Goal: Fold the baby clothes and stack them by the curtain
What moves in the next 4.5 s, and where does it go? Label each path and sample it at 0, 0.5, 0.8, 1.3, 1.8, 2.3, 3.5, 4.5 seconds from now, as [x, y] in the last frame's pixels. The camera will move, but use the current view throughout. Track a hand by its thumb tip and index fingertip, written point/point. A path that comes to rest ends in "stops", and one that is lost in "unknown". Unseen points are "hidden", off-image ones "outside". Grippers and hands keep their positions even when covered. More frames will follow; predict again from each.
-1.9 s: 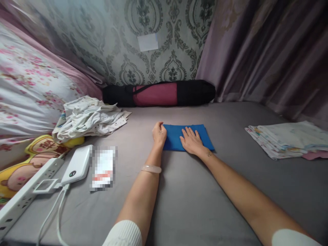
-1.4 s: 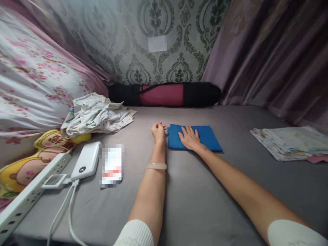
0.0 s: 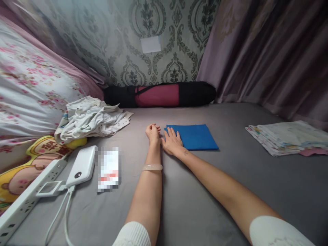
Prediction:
left hand: [154, 126]/[156, 124] [155, 125]/[156, 124] [156, 125]/[158, 124] [157, 126]/[158, 124] [157, 126]/[158, 125] [157, 126]/[158, 125] [177, 133]/[178, 127] [174, 128]/[175, 125]

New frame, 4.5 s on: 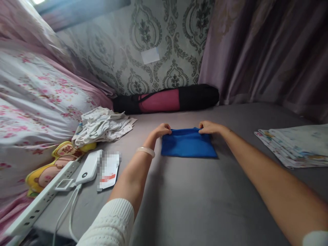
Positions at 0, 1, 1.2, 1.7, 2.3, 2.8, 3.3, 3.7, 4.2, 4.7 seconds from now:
left hand: [171, 134]/[171, 131] [162, 152]/[172, 149] [162, 158]/[172, 155] [181, 137]/[180, 131] [183, 140]/[182, 134] [183, 140]/[178, 133] [177, 139]/[170, 133] unknown
right hand: [200, 132]/[198, 131] [211, 152]/[203, 152] [212, 158]/[203, 157] [185, 139]/[185, 131] [185, 142]/[183, 135] [187, 140]/[188, 133] [192, 140]/[197, 133] [193, 140]/[198, 133] [193, 139]/[198, 133] [190, 139]/[194, 132]

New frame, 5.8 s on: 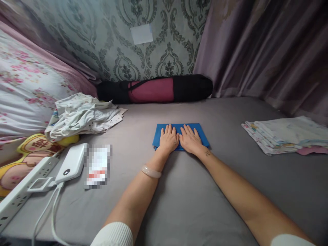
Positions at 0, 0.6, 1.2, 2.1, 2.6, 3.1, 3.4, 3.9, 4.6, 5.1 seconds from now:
left hand: [178, 134]/[175, 128] [152, 120]/[155, 118] [146, 121]/[148, 119] [143, 121]/[146, 120] [144, 122]/[147, 121] [147, 123]/[149, 121] [148, 123]/[150, 121] [149, 123]/[151, 121] [151, 123]/[153, 122] [152, 123]/[154, 122]
right hand: [181, 135]/[182, 128] [171, 131]/[176, 125] [162, 131]/[168, 124] [155, 133]/[158, 126] [153, 138]/[155, 131] [157, 132]/[159, 126] [157, 132]/[159, 126] [166, 131]/[171, 125] [174, 131]/[179, 125] [181, 130]/[185, 124]

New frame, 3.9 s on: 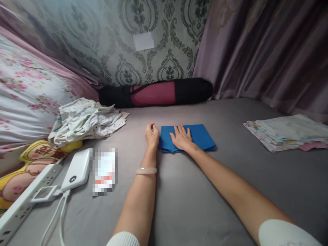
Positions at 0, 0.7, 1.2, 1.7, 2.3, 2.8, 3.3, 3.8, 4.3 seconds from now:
blue folded baby garment: [187, 138] [187, 138] [187, 138] [187, 138] [187, 138] [187, 138] [187, 138] [190, 139] [197, 140]
left hand: [154, 126]/[155, 124] [156, 126]/[157, 124] [157, 126]/[158, 125] [157, 127]/[158, 125] [157, 127]/[158, 125] [157, 127]/[158, 125] [160, 131]/[161, 135] [167, 132]/[160, 136] [172, 135]/[164, 134]
right hand: [171, 133]/[175, 127] [178, 133]/[182, 127] [185, 131]/[189, 125] [187, 132]/[190, 126] [192, 132]/[195, 126] [188, 134]/[193, 128] [207, 125]/[204, 129] [203, 132]/[206, 137] [205, 133]/[208, 135]

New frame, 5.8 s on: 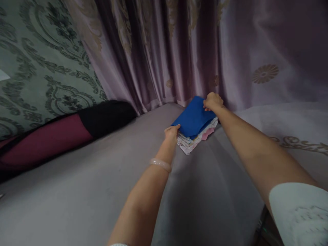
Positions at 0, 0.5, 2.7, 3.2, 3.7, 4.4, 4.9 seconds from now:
blue folded baby garment: [194, 118] [193, 121] hidden hidden hidden hidden [128, 173]
right hand: [203, 100]/[204, 104] [203, 108]/[204, 109] [142, 150]/[144, 146] [92, 202]/[95, 191] [89, 206]/[92, 194] [89, 205]/[90, 195] [89, 205]/[88, 197]

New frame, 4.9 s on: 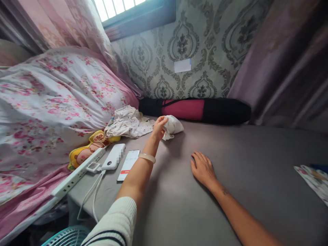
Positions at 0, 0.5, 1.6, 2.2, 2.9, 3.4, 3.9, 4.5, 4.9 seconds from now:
white baby cardigan: [171, 126] [191, 147] [213, 156] [225, 152] [232, 154] [215, 146] [216, 137] [227, 135] [235, 147]
left hand: [168, 117]/[167, 118] [207, 142]/[206, 142] unknown
right hand: [193, 161]/[191, 155] [208, 151]/[206, 144] [223, 148]/[219, 144] [248, 137]/[247, 139] [255, 136]/[255, 139] [259, 133]/[257, 135] [267, 99]/[264, 103] [277, 97]/[274, 101] [277, 111]/[273, 115]

